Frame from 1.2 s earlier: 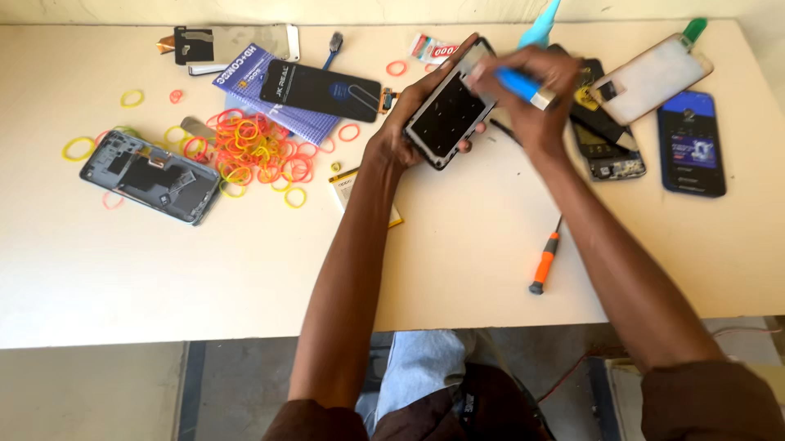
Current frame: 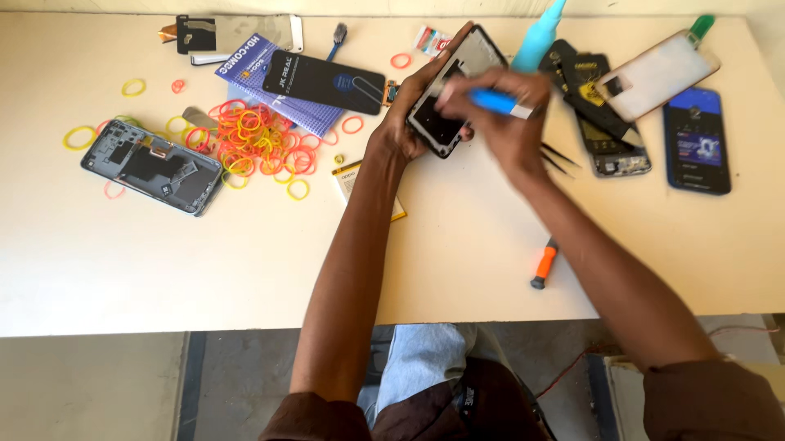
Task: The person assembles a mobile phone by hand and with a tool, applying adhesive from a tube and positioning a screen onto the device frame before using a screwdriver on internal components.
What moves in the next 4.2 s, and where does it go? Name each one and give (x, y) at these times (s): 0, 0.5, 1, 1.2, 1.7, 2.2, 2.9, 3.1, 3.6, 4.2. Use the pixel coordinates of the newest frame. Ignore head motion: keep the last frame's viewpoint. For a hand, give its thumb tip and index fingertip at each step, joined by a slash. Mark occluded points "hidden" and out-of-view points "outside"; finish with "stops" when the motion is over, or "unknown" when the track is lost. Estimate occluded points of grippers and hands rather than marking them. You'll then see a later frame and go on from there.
black and silver phone frame: (457, 91) (461, 84) (458, 83) (458, 84) (464, 81) (463, 87) (458, 96) (460, 99) (468, 103) (461, 128)
blue-handled scraper tool: (493, 102) (493, 91) (466, 141) (466, 140) (488, 102) (467, 137) (505, 94) (516, 91) (547, 69) (506, 87)
left hand: (445, 49)/(472, 72) (442, 51)/(466, 69) (442, 55)/(466, 36) (444, 53)/(480, 55) (442, 48)/(470, 62) (446, 53)/(470, 48) (446, 58)/(475, 83) (451, 60)/(485, 62) (462, 60)/(489, 36) (440, 41)/(497, 58)
right hand: (444, 90)/(449, 87) (439, 99)/(443, 98) (442, 114)/(447, 105) (441, 113)/(448, 106) (438, 111)/(446, 109) (443, 108)/(449, 108) (462, 77)/(471, 75) (481, 65)/(486, 64) (506, 52)/(511, 56) (470, 77)/(478, 69)

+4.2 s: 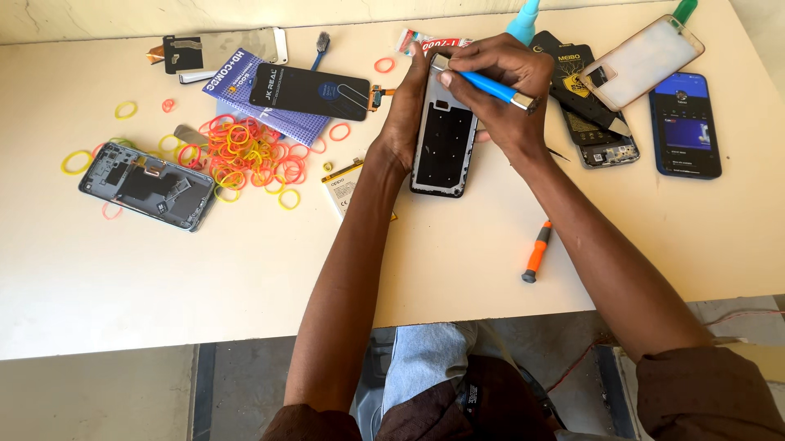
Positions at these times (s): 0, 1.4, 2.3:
black and silver phone frame: (446, 126) (462, 134) (459, 122)
blue-handled scraper tool: (486, 83) (462, 86) (506, 69)
left hand: (419, 41)/(478, 54) (407, 63)/(442, 66) (412, 61)/(461, 75)
right hand: (450, 76)/(457, 67) (445, 65)/(447, 60) (458, 58)/(461, 58)

